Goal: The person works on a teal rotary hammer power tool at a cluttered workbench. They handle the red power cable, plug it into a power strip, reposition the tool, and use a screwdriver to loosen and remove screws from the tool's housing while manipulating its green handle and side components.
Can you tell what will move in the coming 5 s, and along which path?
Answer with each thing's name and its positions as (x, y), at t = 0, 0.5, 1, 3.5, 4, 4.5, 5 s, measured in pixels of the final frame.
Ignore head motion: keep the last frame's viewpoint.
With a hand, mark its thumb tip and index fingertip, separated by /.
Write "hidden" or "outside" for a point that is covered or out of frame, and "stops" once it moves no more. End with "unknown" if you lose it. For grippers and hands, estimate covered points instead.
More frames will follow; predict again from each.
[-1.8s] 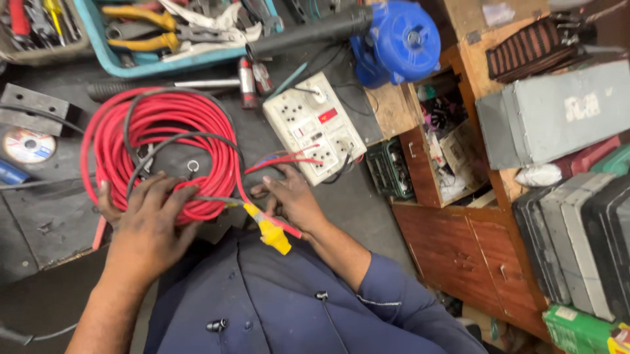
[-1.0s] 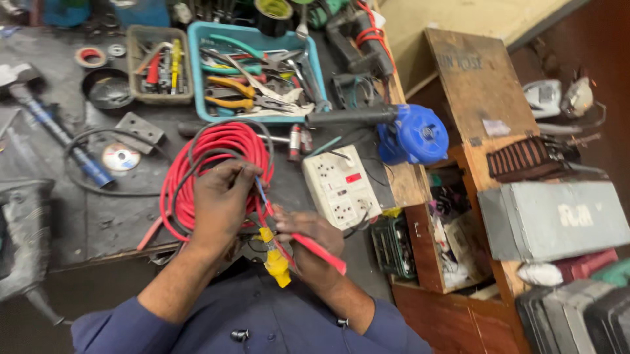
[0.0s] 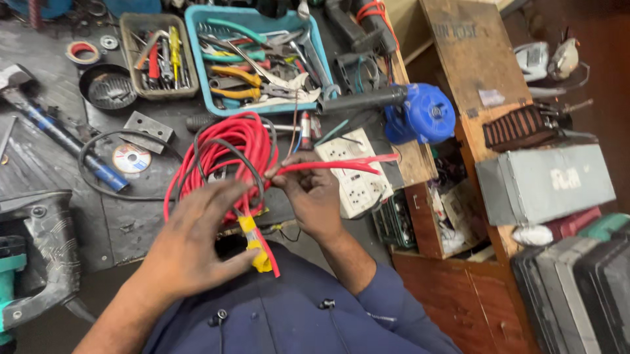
coiled red power cable: (226, 167) (243, 174) (246, 178) (272, 192) (268, 196) (268, 196) (272, 199)
teal-handled cutting pliers: (244, 41) (244, 41) (244, 41) hidden (166, 226) (238, 216) (257, 199)
left hand: (247, 251)/(239, 188) (211, 184)/(203, 138) (286, 177)/(284, 133) (269, 66)/(263, 25) (215, 222)/(220, 192) (268, 237)/(283, 208) (269, 221)/(278, 182)
right hand: (279, 176)/(287, 163) (315, 108)/(323, 99) (305, 131)/(308, 115) (310, 226)/(309, 221) (319, 218)/(316, 213) (315, 217)/(313, 208) (320, 221)/(318, 216)

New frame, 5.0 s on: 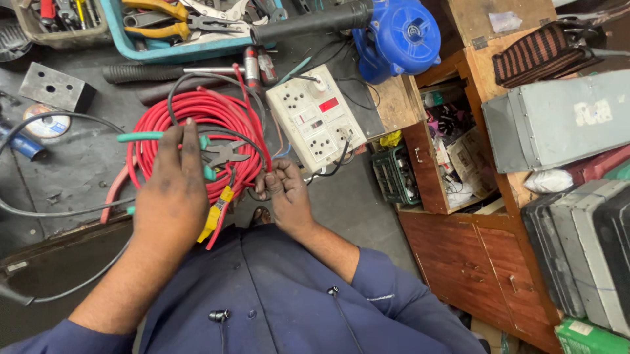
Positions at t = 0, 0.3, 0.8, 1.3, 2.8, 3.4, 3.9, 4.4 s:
coiled red power cable: (199, 148) (198, 148) (201, 149) (199, 140) (209, 133) stops
teal-handled cutting pliers: (202, 153) (220, 162) (198, 163) hidden hidden hidden hidden hidden
left hand: (189, 173)/(187, 121) (211, 177)/(213, 139) (200, 160)/(196, 149) unknown
right hand: (265, 169)/(263, 164) (253, 176)/(252, 169) (252, 179)/(252, 171) (278, 174)/(265, 172) (333, 167)/(339, 169) (329, 151)/(331, 148) (329, 147)/(329, 142) (339, 163)/(333, 149)

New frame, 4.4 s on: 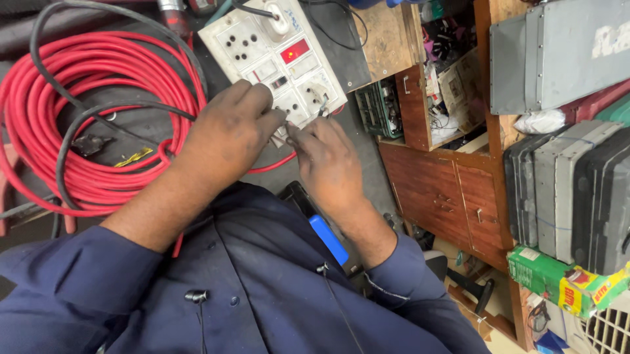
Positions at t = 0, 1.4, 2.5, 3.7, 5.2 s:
coiled red power cable: (100, 123) outside (92, 123) (104, 119) (122, 107)
left hand: (271, 130)/(278, 118) outside unknown
right hand: (301, 146)/(292, 130) outside (289, 140)/(302, 128) (260, 122)/(261, 108) (259, 115)/(267, 101)

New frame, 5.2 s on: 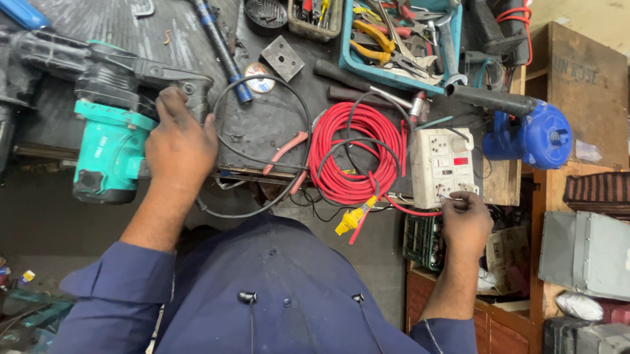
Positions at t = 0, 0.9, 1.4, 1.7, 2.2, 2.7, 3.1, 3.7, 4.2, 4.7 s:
left hand: (216, 112)/(176, 84) (215, 101)/(170, 98) (214, 103)/(173, 98) (213, 104)/(170, 100) (212, 105)/(168, 103) (212, 105)/(169, 102) (212, 105)/(167, 101) (211, 110)/(165, 108) (215, 108)/(168, 105) (206, 121)/(183, 103)
right hand: (445, 197)/(454, 191) (441, 193)/(450, 188) (439, 193)/(447, 190) (437, 194)/(444, 193) (435, 196)/(443, 195) (435, 198)/(442, 197) (435, 197)/(442, 195) (441, 198)/(448, 212) (439, 206)/(440, 213) (345, 170)/(352, 173)

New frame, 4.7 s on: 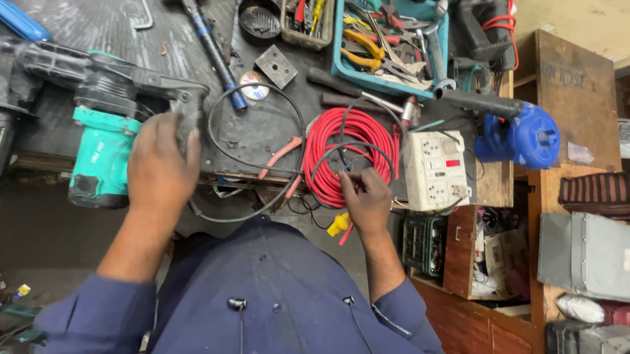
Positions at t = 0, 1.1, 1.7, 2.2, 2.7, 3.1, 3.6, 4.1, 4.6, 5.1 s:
teal and black rotary hammer: (106, 108) (90, 112) (88, 78) (121, 85) (90, 70) (77, 72) (62, 69) (76, 73) stops
left hand: (201, 125)/(177, 106) (73, 214)/(65, 156) (48, 179)/(39, 122) outside outside outside outside outside outside outside
right hand: (342, 172)/(350, 175) (195, 189)/(202, 170) (95, 186)/(103, 125) (111, 176)/(111, 116) (36, 123)/(70, 86) outside/(1, 53) outside outside outside (2, 153)/(33, 128)

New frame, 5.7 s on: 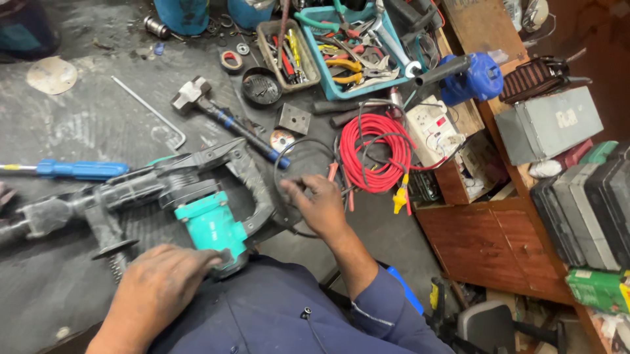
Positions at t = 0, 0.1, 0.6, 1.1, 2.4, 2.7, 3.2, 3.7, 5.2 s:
small yellow tester screwdriver: (293, 47) (293, 47) (292, 35) (294, 159) (250, 253) (243, 259) (240, 260) (247, 254) hidden
left hand: (207, 269)/(213, 250) (199, 258)/(215, 232) (183, 268)/(189, 247) (218, 270)/(214, 254) (218, 266)/(223, 246) (217, 275)/(219, 248) (218, 284)/(215, 242) (221, 282)/(215, 240) (241, 285)/(257, 253)
right hand: (285, 186)/(286, 180) (303, 142)/(301, 132) (276, 30)/(291, 6) (316, 176)/(279, 184) (252, 268)/(243, 264) (250, 277)/(259, 285) (241, 282)/(252, 285) (255, 260)/(256, 272) (248, 272)/(244, 262)

